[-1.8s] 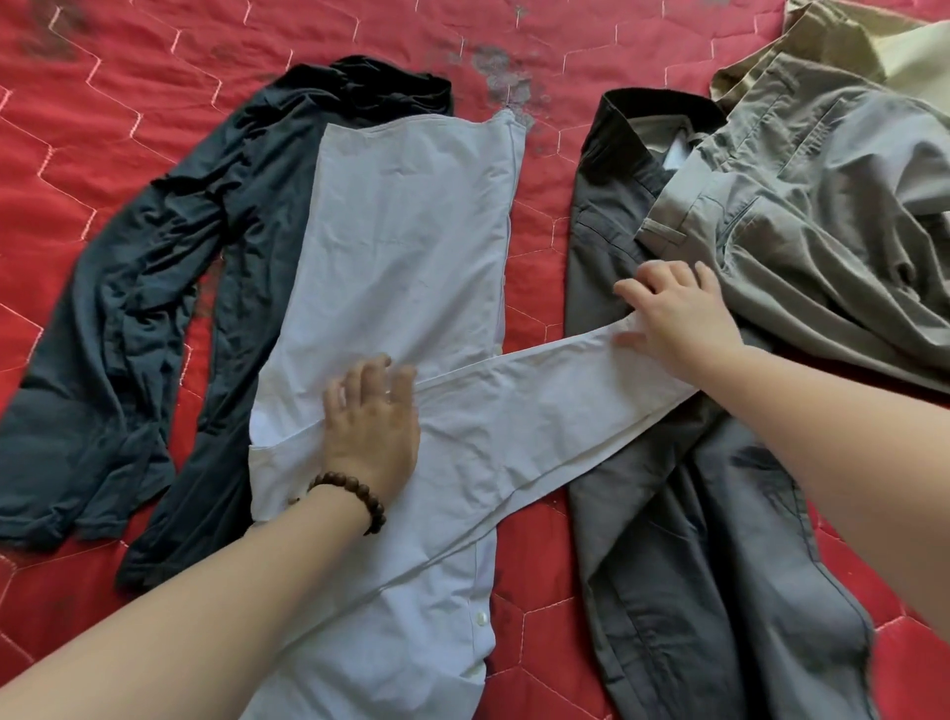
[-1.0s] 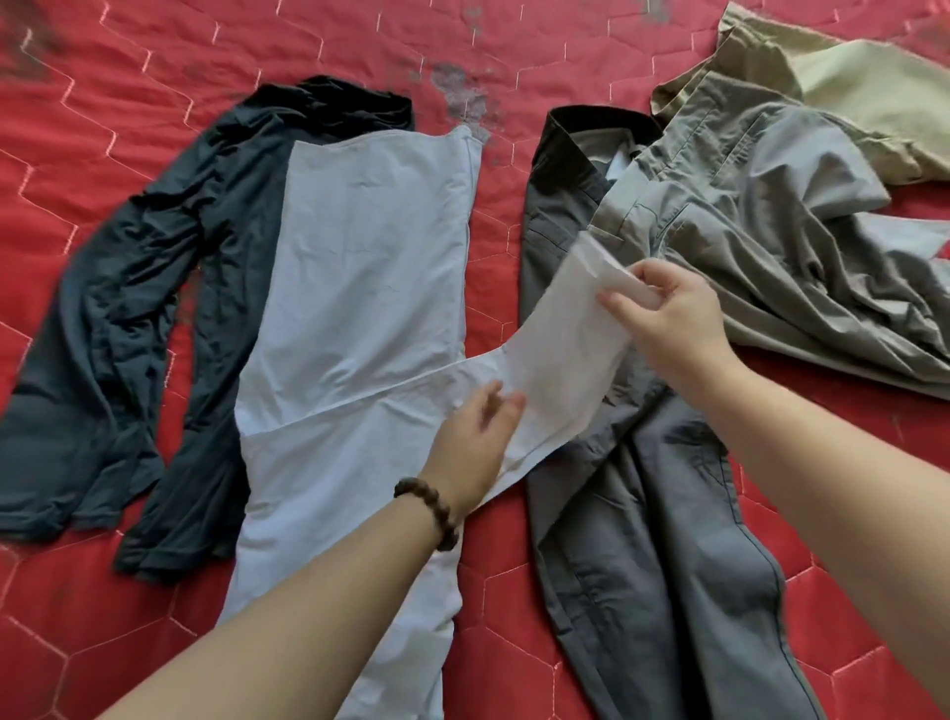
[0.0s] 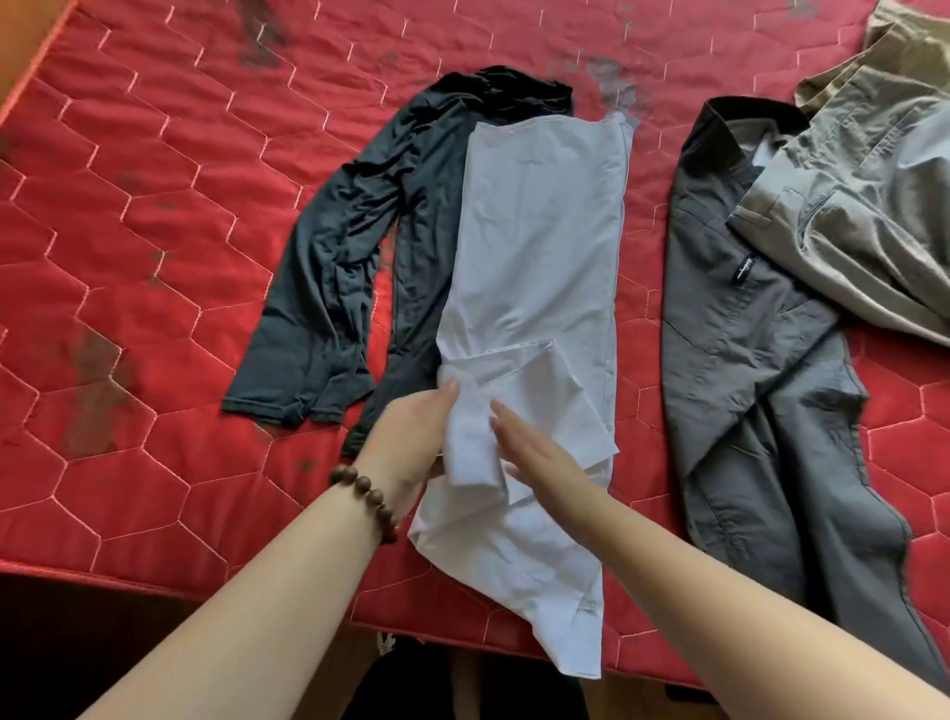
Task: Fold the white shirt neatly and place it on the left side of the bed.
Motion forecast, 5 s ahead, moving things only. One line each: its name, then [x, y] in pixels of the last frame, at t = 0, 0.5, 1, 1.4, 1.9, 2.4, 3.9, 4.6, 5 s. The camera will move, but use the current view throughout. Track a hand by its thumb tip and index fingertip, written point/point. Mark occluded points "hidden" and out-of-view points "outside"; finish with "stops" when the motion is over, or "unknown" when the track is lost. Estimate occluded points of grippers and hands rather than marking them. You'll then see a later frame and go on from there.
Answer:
white collared shirt: [527, 379] [531, 375] [531, 358] [526, 366] [525, 362] [557, 358] [550, 358] stops
left hand: [454, 386]/[476, 408] [484, 423]/[492, 402] [515, 451]/[513, 393] [450, 434]/[486, 411] [444, 435]/[508, 424] [491, 390]/[501, 406] [485, 422]/[470, 438] [469, 312]/[451, 315] [534, 365]/[537, 320]
right hand: [479, 428]/[468, 403] [575, 424]/[583, 428] [539, 433]/[525, 394] [574, 428]/[549, 390] [600, 446]/[547, 422] [615, 419]/[597, 426] [611, 413]/[615, 417] [650, 348]/[642, 351] [561, 329]/[578, 286]

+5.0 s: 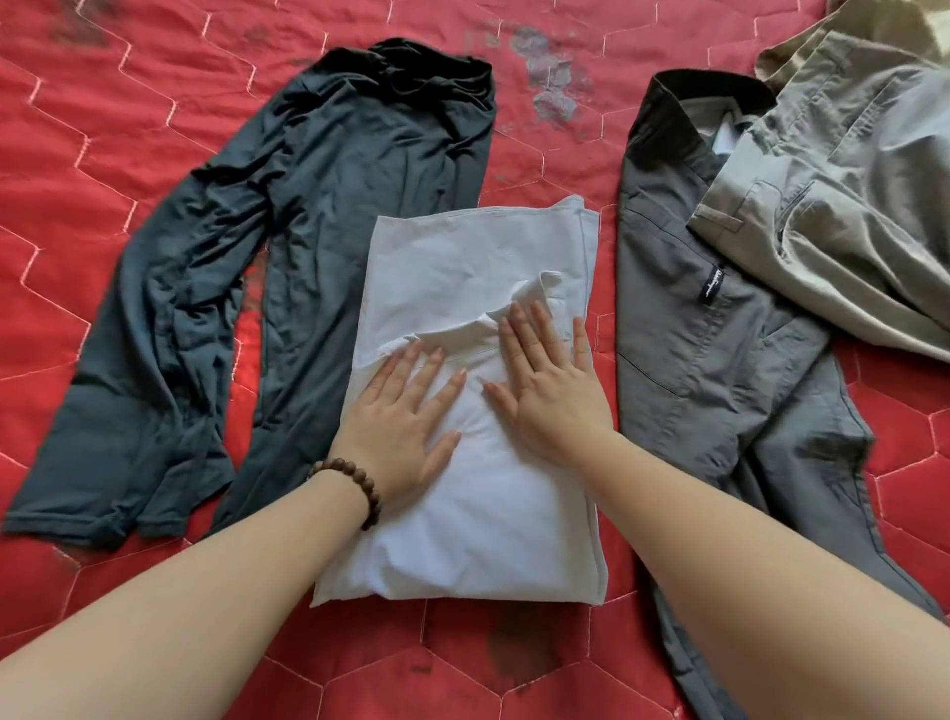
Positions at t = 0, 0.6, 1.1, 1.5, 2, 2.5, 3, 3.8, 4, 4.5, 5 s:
white collared shirt: [475, 416] [475, 411] [476, 410] [477, 405] [502, 392] [499, 399] [502, 408] [494, 396] [489, 398] [491, 387] [498, 430]
left hand: [455, 427]/[457, 365] [454, 427]/[459, 363] [365, 486]/[401, 452] [346, 464]/[416, 426] [417, 375]/[426, 389] [388, 382]/[370, 362] [487, 400]/[475, 339] [538, 521]/[544, 424] [517, 483]/[548, 410] [447, 452]/[501, 384] [475, 476]/[466, 404]
right hand: [488, 376]/[508, 316] [507, 385]/[519, 321] [567, 500]/[535, 455] [586, 455]/[525, 426] [597, 400]/[600, 433] [604, 377]/[630, 353] [529, 370]/[543, 323] [616, 484]/[610, 418] [597, 500]/[583, 432] [718, 439]/[696, 428] [533, 440]/[533, 385]

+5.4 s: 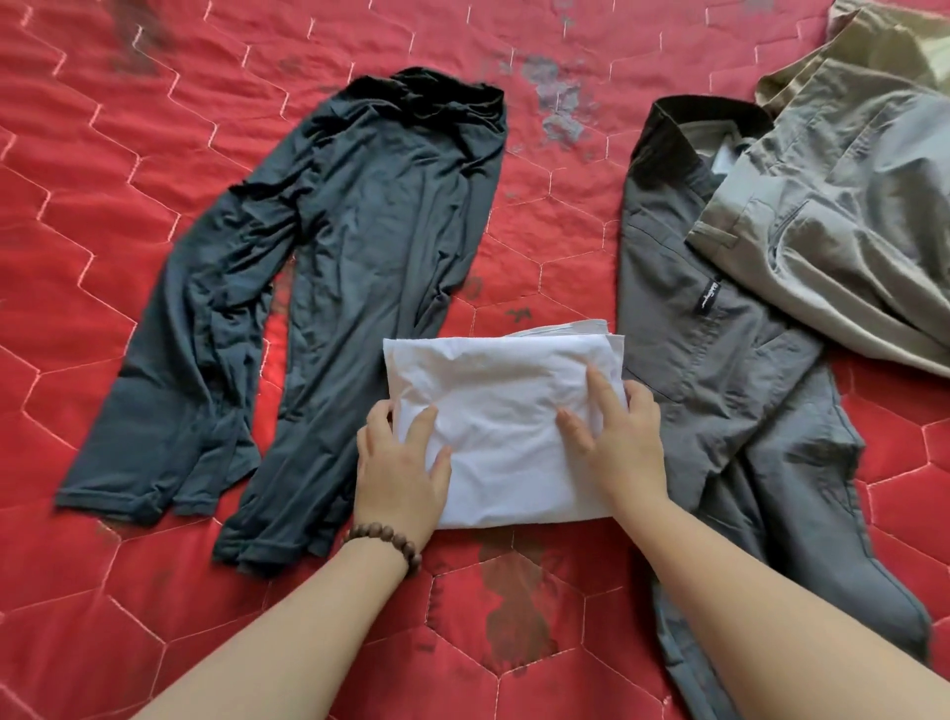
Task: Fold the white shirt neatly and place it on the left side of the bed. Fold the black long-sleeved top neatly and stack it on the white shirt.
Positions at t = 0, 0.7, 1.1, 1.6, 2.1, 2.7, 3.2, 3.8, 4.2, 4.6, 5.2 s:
white collared shirt: [505, 428] [357, 414] outside [21, 426] outside outside outside outside outside hidden hidden
black long-sleeved top: [349, 282] [349, 282] [349, 282] [349, 282] [349, 282] [358, 285] [330, 335] [378, 351] [349, 336] outside hidden
left hand: [442, 453]/[429, 411] [240, 440]/[223, 358] outside outside [105, 320]/[80, 265] [257, 333]/[279, 283] [275, 317]/[268, 277] [375, 213]/[381, 182] [375, 198]/[357, 195] outside unknown
right hand: [562, 407]/[591, 364] [423, 404]/[407, 349] [28, 349]/outside outside [170, 277]/[185, 229] [382, 312]/[374, 291] [350, 338]/[361, 304] [402, 217]/[401, 192] [389, 195]/[393, 190] outside unknown

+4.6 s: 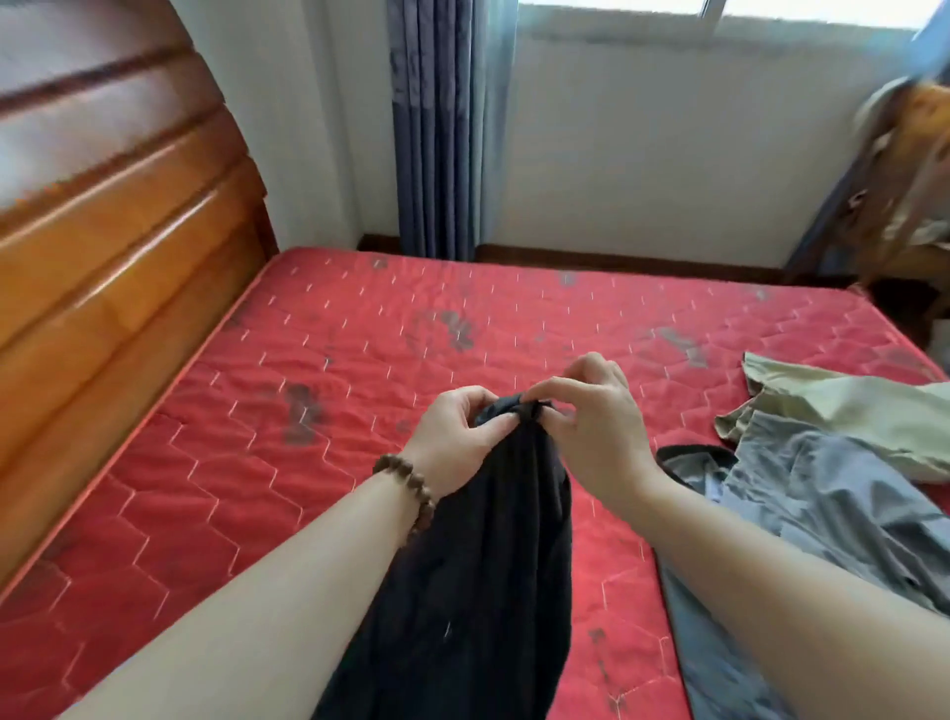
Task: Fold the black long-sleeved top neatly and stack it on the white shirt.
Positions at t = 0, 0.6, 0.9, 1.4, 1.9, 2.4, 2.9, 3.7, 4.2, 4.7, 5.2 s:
black long-sleeved top: [475, 579] outside outside [703, 57] outside hidden hidden [563, 46] hidden hidden hidden

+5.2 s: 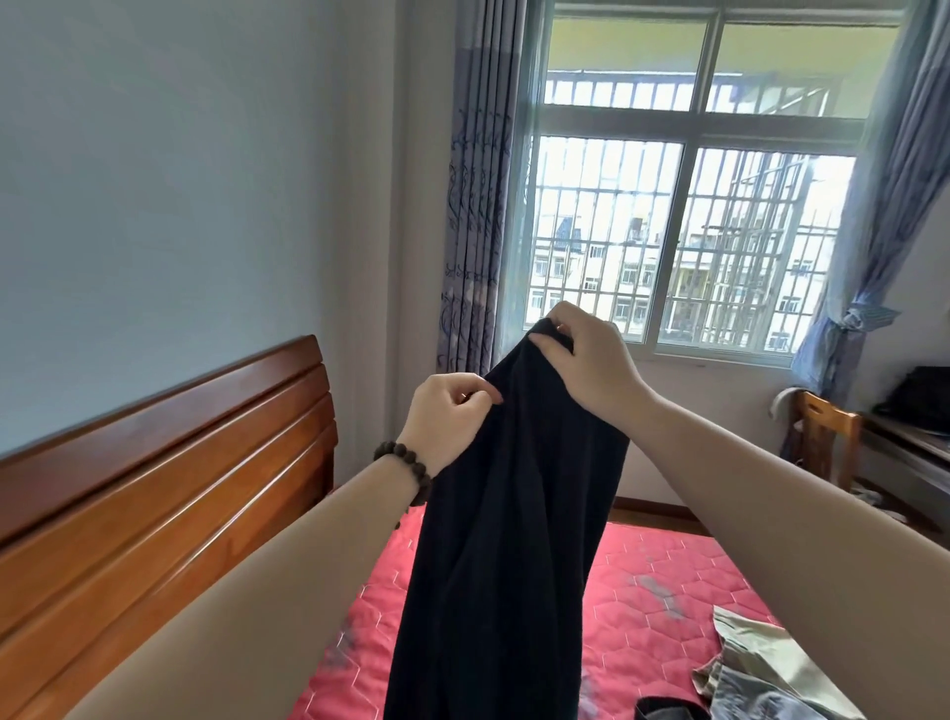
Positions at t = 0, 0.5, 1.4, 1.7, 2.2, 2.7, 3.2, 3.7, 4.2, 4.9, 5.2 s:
black long-sleeved top: [505, 542] [545, 519] [523, 530] [518, 522] [536, 540] [545, 529] [558, 525] [542, 510] [537, 517] [483, 573] outside
left hand: [483, 392]/[504, 403] [504, 429]/[505, 431] [482, 432]/[484, 439] [479, 442]/[476, 436] [515, 487]/[509, 487] [478, 571]/[478, 575] [422, 518]/[428, 514] [410, 467]/[411, 470] [402, 450]/[402, 453] [391, 591]/[396, 583] outside
right hand: [535, 333]/[546, 340] [554, 316]/[560, 323] [579, 336]/[585, 341] [551, 315]/[563, 313] [535, 326]/[549, 321] [578, 320]/[590, 316] [630, 325]/[642, 325] [639, 320]/[648, 320] [571, 370]/[580, 372] [549, 553]/[559, 546] outside

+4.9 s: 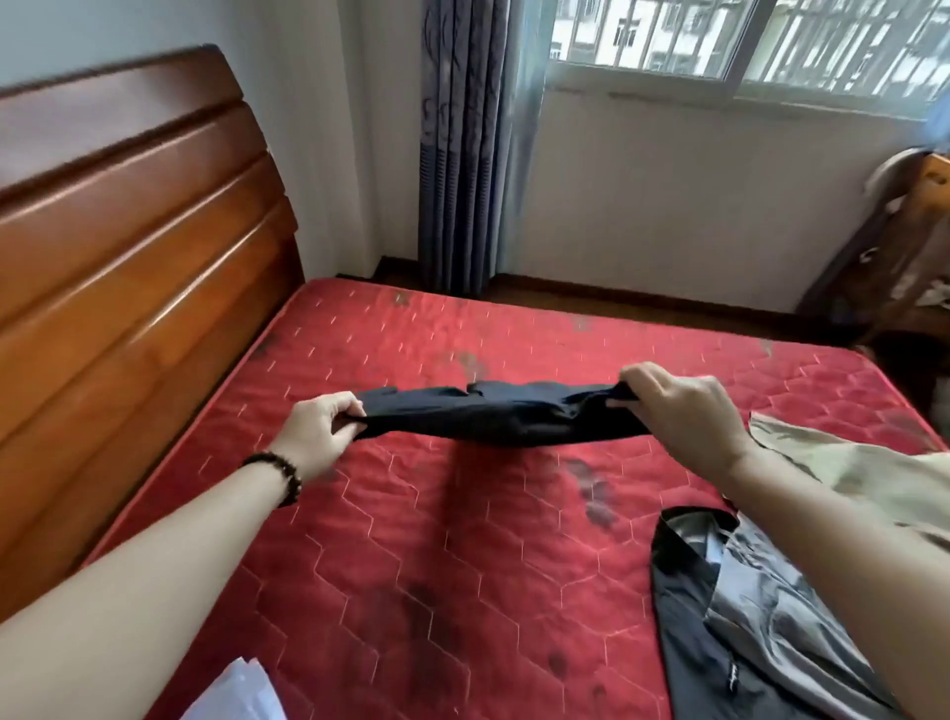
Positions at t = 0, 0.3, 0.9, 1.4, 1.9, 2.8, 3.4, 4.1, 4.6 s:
black long-sleeved top: [497, 413] [498, 583] [503, 715] outside [507, 718] [504, 692] [495, 625] [495, 618] [498, 661]
left hand: [356, 431]/[360, 423] [353, 671]/[354, 672] outside outside outside [510, 685]/[502, 638] [495, 524]/[486, 493] [495, 526]/[485, 493] [515, 653]/[509, 611]
right hand: [614, 387]/[631, 375] outside/[598, 692] outside outside outside [519, 696]/[523, 650] [501, 526]/[507, 498] [508, 523]/[511, 497] [520, 644]/[525, 609]

